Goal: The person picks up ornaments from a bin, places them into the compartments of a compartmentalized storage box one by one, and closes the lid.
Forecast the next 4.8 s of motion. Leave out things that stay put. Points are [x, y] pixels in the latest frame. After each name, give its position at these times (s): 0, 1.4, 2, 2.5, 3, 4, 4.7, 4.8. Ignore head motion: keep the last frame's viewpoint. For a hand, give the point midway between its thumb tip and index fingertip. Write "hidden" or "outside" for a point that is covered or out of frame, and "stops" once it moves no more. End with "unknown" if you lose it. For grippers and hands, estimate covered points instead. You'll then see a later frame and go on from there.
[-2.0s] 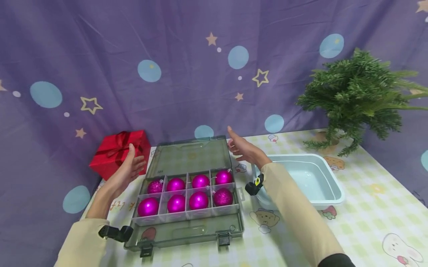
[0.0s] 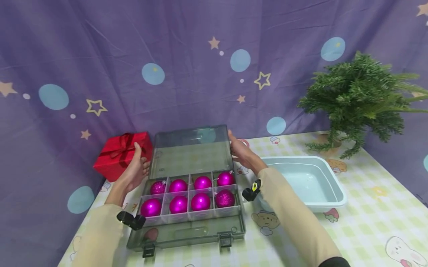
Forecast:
gray translucent storage box with hinged lid: [190, 191] [188, 189] [187, 201] [185, 204] [188, 208] stops
left hand: [136, 151] [118, 154] [110, 177] [117, 199] [132, 217] [135, 224] [135, 221] [135, 220]
right hand: [224, 139] [232, 140] [238, 157] [234, 178] [233, 197] [231, 209] [229, 213] [229, 213]

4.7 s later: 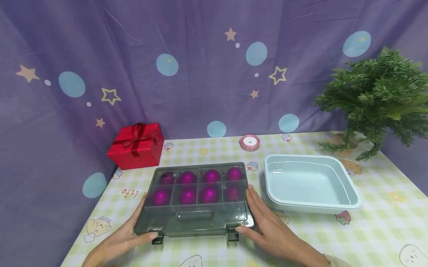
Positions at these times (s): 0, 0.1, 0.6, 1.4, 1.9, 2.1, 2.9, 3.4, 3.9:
left hand: [146, 209] [145, 208] [145, 209] [146, 217] [147, 218] [147, 217] [147, 212] stops
right hand: [237, 207] [237, 208] [236, 211] [234, 217] unknown

